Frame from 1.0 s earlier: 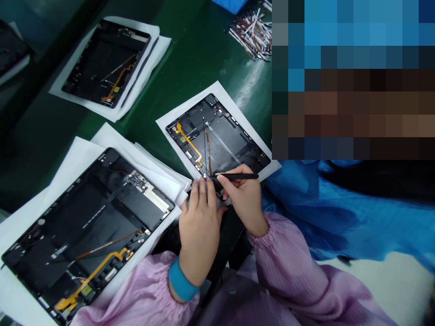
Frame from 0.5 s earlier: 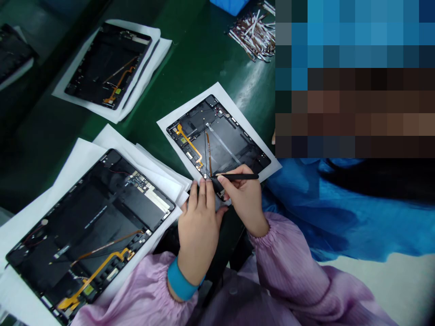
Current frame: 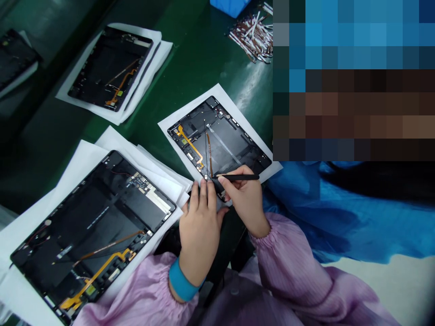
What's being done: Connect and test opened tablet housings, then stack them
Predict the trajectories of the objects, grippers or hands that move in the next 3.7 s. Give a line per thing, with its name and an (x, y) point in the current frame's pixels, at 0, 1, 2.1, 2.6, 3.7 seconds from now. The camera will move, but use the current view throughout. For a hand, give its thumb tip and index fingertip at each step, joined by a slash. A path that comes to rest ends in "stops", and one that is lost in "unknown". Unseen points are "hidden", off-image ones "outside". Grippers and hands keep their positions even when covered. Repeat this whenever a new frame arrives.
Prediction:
black tweezers: (237, 177) (237, 176) (237, 177) (237, 176) (270, 203)
left hand: (220, 205)/(211, 183) (220, 205)/(211, 183) (220, 205)/(210, 183) (219, 204)/(210, 181) (227, 190)/(212, 164)
right hand: (219, 176)/(228, 179) (219, 176)/(229, 179) (218, 177)/(229, 180) (218, 176)/(229, 178) (243, 199)/(254, 194)

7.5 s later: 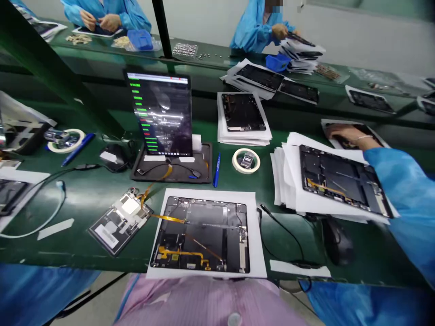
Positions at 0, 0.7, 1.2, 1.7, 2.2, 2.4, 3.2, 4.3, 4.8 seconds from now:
opened black tablet housing with white paper sheet: (203, 235) (203, 235) (203, 235) (203, 235) (203, 235) (203, 235) (202, 237) (205, 244) (205, 244)
black test cable with plug: (285, 230) (285, 230) (285, 230) (285, 230) (285, 230) (285, 230) (285, 230) (285, 230) (267, 211)
right hand: (347, 124)/(339, 132) (311, 323)/(303, 311) unknown

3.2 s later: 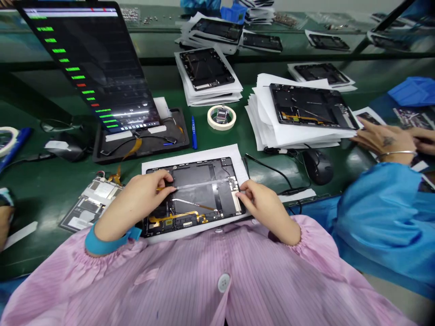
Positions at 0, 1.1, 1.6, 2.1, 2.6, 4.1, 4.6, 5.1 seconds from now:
black test cable with plug: (271, 168) (271, 168) (253, 156) (249, 181) (245, 182) (252, 181) (246, 184) (250, 188)
left hand: (175, 187)/(171, 184) (124, 113)/(111, 89) (204, 158)/(201, 159) (212, 160)/(202, 163) (212, 160)/(201, 161) (215, 159)/(204, 168) (215, 158)/(203, 168) (200, 141)/(196, 141)
right hand: (239, 194)/(241, 193) (238, 174)/(239, 175) (259, 160)/(256, 157) (248, 181)/(243, 182) (244, 183)/(240, 183) (251, 181)/(245, 177) (245, 185)/(237, 179) (241, 183)/(236, 178)

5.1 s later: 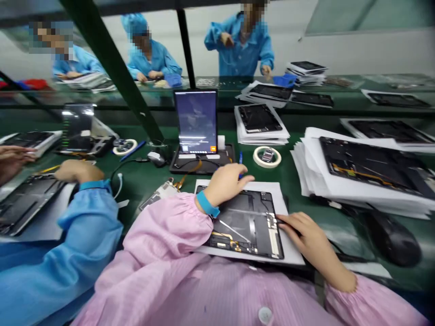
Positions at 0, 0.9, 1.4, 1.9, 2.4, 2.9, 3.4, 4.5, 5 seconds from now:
black test cable with plug: (292, 230) (292, 224) (292, 223) (293, 225) (338, 250) (286, 198) (286, 234) (314, 233) (315, 230)
black computer mouse: (393, 239) (393, 239) (393, 239) (393, 239) (393, 239) (393, 239) (393, 239) (393, 239) (402, 238)
left hand: (249, 175)/(244, 173) (181, 149)/(180, 141) (183, 130)/(178, 132) (191, 121)/(183, 117) (228, 150)/(225, 153) (253, 187)/(242, 193) stops
right hand: (280, 223)/(274, 216) (280, 222)/(276, 215) (280, 223)/(276, 214) (280, 223)/(276, 215) (282, 223)/(275, 216) (288, 200)/(287, 202) (279, 213)/(279, 215) (270, 220)/(271, 211) (399, 233)/(396, 224)

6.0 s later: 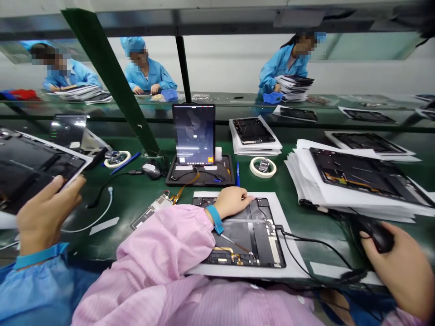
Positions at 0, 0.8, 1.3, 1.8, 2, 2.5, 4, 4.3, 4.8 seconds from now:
black test cable with plug: (317, 242) (303, 238) (314, 238) (306, 229) (308, 230) (308, 230) hidden hidden hidden
black computer mouse: (376, 235) (375, 241) (375, 241) (375, 241) (375, 241) (375, 234) (381, 243) stops
blue pen: (238, 174) (238, 174) (238, 174) (238, 174) (238, 174) (238, 174) (238, 174) (244, 183) (299, 216)
left hand: (255, 198)/(246, 204) (255, 201)/(242, 208) (255, 201)/(242, 208) (255, 201)/(243, 209) (255, 202)/(242, 209) (257, 199)/(246, 205) (234, 178)/(232, 177) (173, 164)/(173, 155) (202, 179)/(198, 177)
right hand: (362, 236)/(375, 218) (294, 218)/(297, 230) (283, 228)/(278, 222) (282, 235)/(277, 219) (389, 235)/(386, 228) (362, 233)/(372, 217) (252, 185)/(249, 183) (241, 170)/(237, 168) (283, 207)/(276, 207)

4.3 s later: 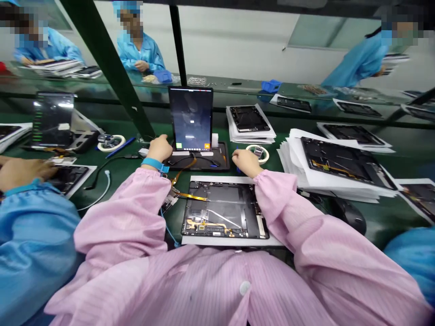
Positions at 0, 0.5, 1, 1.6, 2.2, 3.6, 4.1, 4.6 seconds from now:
opened black tablet housing with white paper sheet: (224, 210) (224, 210) (224, 210) (224, 210) (224, 210) hidden hidden (250, 113)
blue pen: (238, 168) (284, 194) (285, 197) (286, 194) (243, 163) stops
orange flex ribbon cable: (194, 197) (194, 197) (206, 198) (202, 195) (203, 192) (187, 158) (198, 160) (201, 162)
left hand: (169, 148)/(168, 139) (198, 163)/(194, 161) (213, 202)/(206, 200) (205, 200)/(203, 204) (209, 200)/(206, 203) (191, 154)/(190, 153) (203, 158)/(203, 162) (207, 162)/(207, 166)
right hand: (235, 156)/(232, 154) (271, 188)/(265, 188) (263, 196)/(266, 198) (265, 193)/(267, 198) (255, 153)/(256, 147) unknown

